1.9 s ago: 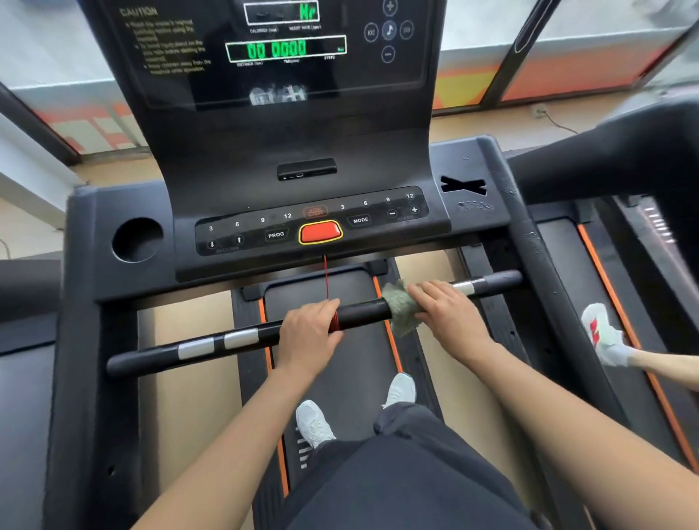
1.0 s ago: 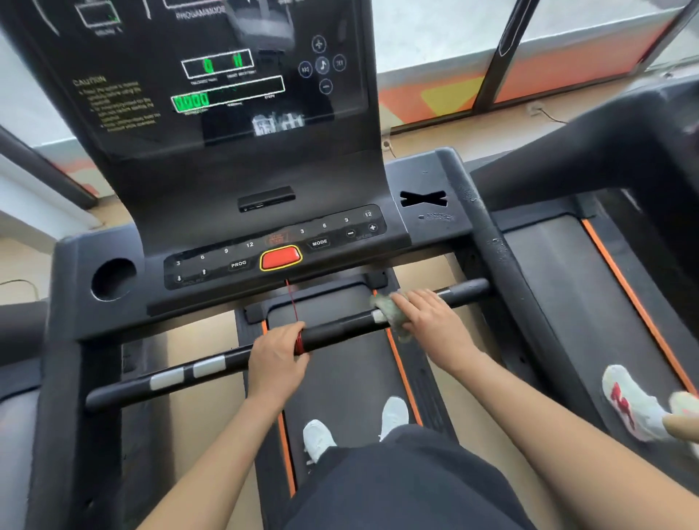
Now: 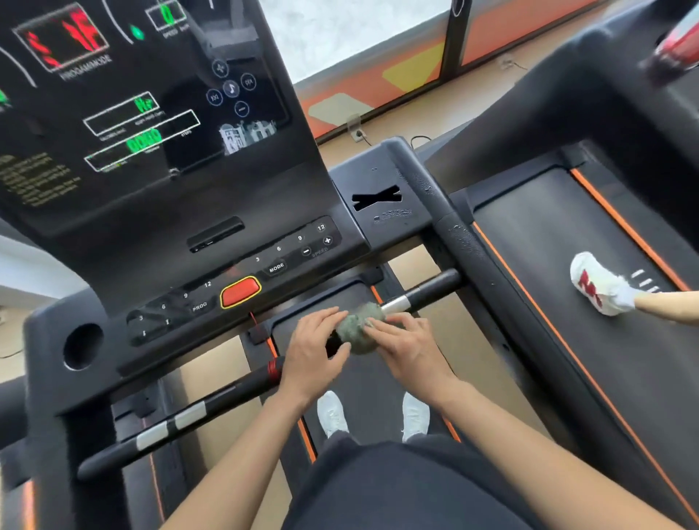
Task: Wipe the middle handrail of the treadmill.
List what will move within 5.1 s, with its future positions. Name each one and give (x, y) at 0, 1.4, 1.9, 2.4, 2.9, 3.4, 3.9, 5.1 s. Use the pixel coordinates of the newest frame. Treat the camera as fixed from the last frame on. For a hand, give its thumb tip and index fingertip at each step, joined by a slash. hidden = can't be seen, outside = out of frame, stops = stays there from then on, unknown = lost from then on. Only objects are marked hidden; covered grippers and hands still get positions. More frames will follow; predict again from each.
green cleaning cloth: (360, 329) (410, 303) (384, 322) (307, 363) (290, 375) (299, 365) (362, 335) (433, 297)
left hand: (346, 346)/(345, 315) (463, 272)/(430, 285) (420, 300)/(414, 307) (326, 350)/(328, 352) (289, 364)/(288, 362) (310, 349)/(307, 350) (343, 341)/(342, 334) (429, 279)/(430, 280)
right hand: (382, 349)/(366, 328) (454, 282)/(446, 280) (412, 306)/(403, 300) (322, 359)/(318, 349) (297, 372)/(295, 362) (315, 360)/(317, 354) (383, 329)/(385, 321) (424, 309)/(442, 295)

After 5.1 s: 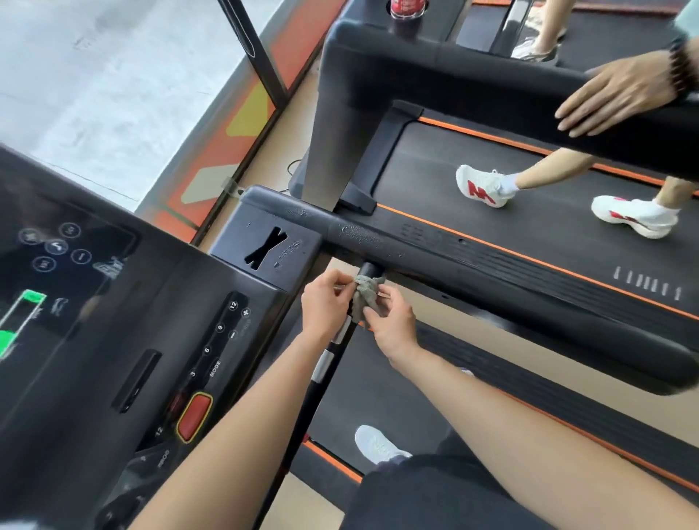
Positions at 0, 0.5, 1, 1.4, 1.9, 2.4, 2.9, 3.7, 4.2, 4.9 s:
green cleaning cloth: (365, 297) (353, 357) (387, 317) (376, 305) (331, 398) (308, 446) (365, 332) (305, 365) (287, 418) (362, 309)
left hand: (352, 286)/(353, 285) (346, 353)/(347, 350) (292, 407)/(281, 390) (286, 446)/(278, 428) (277, 455)/(271, 442) (275, 455)/(275, 441) (275, 455)/(275, 440) (271, 459)/(272, 443) (263, 463)/(267, 450) (343, 331)/(334, 321)
right hand: (365, 311)/(372, 290) (359, 342)/(356, 341) (393, 310)/(384, 307) (383, 282)/(366, 287) (335, 367)/(321, 379) (304, 415)/(296, 427) (373, 303)/(357, 314) (346, 406)/(307, 391) (337, 432)/(300, 429) (390, 332)/(365, 315)

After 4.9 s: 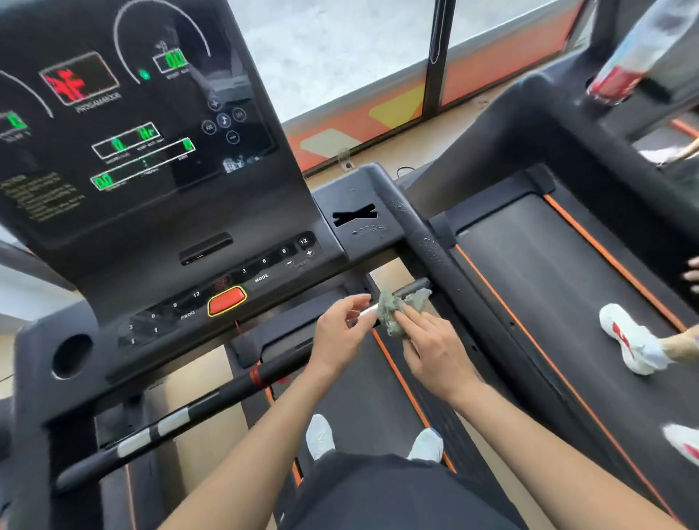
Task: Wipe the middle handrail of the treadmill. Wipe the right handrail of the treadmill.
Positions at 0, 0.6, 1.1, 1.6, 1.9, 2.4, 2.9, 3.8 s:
green cleaning cloth: (400, 309) (409, 325) (379, 267) (371, 222) (371, 202) (374, 182) (362, 184) (364, 198)
left hand: (377, 314)/(373, 302) (401, 307)/(405, 308) (363, 230)/(363, 229) (341, 196)/(346, 178) (384, 224)/(371, 198) (374, 186)/(365, 164) (367, 202)/(352, 178) (366, 210)/(354, 185)
right hand: (411, 343)/(399, 316) (415, 323)/(413, 294) (414, 248)/(415, 247) (388, 218)/(390, 186) (391, 228)/(394, 204) (377, 195)/(383, 171) (370, 210)/(375, 184) (373, 215)/(381, 188)

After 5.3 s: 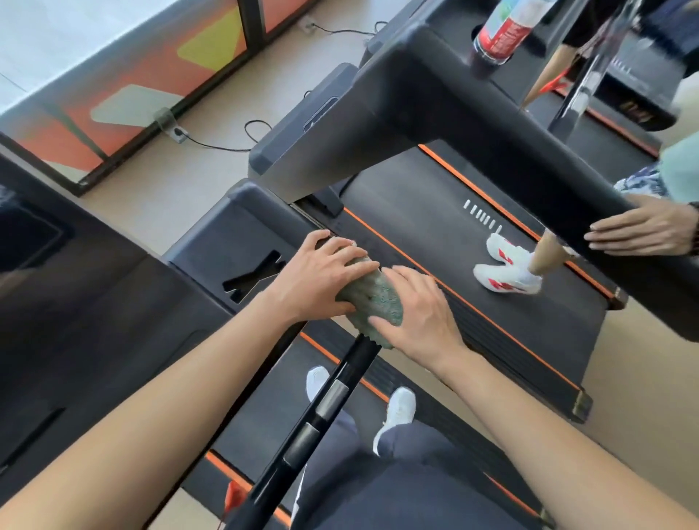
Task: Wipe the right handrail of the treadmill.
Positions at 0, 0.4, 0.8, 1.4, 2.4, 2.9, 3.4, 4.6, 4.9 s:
green cleaning cloth: (371, 299) (371, 299) (408, 332) (534, 424) (615, 495) (619, 489) (586, 459) (388, 308) (343, 268)
left hand: (352, 308)/(373, 260) (360, 320)/(383, 272) (388, 341)/(427, 301) (509, 442)/(542, 396) (621, 513)/(637, 480) (611, 511)/(637, 468) (590, 483)/(583, 427) (386, 292)/(369, 266) (349, 250)/(327, 230)
right hand: (372, 320)/(386, 271) (371, 318)/(393, 271) (422, 361)/(442, 311) (537, 463)/(557, 413) (605, 529)/(621, 483) (613, 513)/(617, 464) (586, 458)/(582, 426) (395, 302)/(392, 291) (356, 271)/(353, 252)

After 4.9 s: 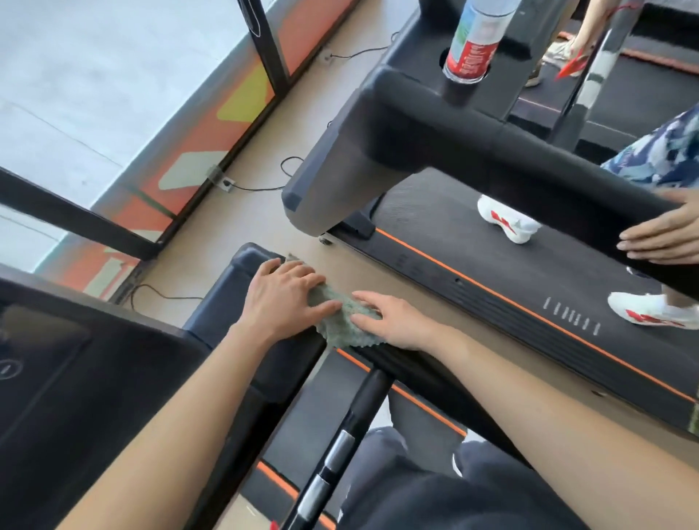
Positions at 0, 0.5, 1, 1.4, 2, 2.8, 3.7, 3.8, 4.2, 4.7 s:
green cleaning cloth: (341, 317) (350, 326) (454, 384) (542, 441) outside (664, 527) (482, 419) (466, 410) (418, 390) (424, 391)
left hand: (340, 301)/(323, 280) (367, 312)/(357, 301) (457, 379)/(449, 357) (557, 445)/(529, 406) outside/(672, 491) outside/(634, 479) (511, 471)/(451, 418) (504, 459)/(442, 410) (462, 420)/(405, 383) (463, 425)/(414, 387)
right hand: (352, 319)/(353, 296) (375, 333)/(367, 316) (477, 401)/(457, 369) (569, 467)/(543, 417) outside/(686, 503) outside/(690, 503) (522, 466)/(493, 409) (508, 456)/(475, 403) (448, 415)/(408, 377) (453, 417)/(411, 383)

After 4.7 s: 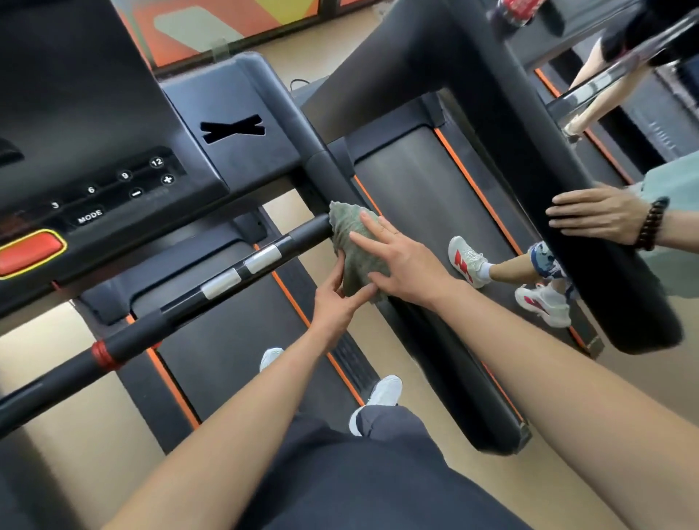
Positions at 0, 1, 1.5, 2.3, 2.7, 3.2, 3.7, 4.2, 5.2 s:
green cleaning cloth: (357, 247) (450, 376) (484, 424) (464, 392) (478, 411) (502, 466) (475, 478) (479, 452) (435, 395)
left hand: (376, 286)/(347, 252) (445, 397)/(428, 374) (482, 460)/(466, 431) (452, 396)/(439, 367) (478, 429)/(443, 395) (503, 484)/(506, 481) (463, 462)/(477, 477) (454, 419)/(476, 431) (419, 370)/(443, 383)
right hand: (373, 273)/(352, 229) (468, 412)/(462, 370) (508, 455)/(505, 422) (476, 407)/(475, 368) (495, 438)/(496, 401) (519, 490)/(509, 461) (511, 510)/(514, 478) (485, 420)/(487, 376) (478, 415)/(479, 370)

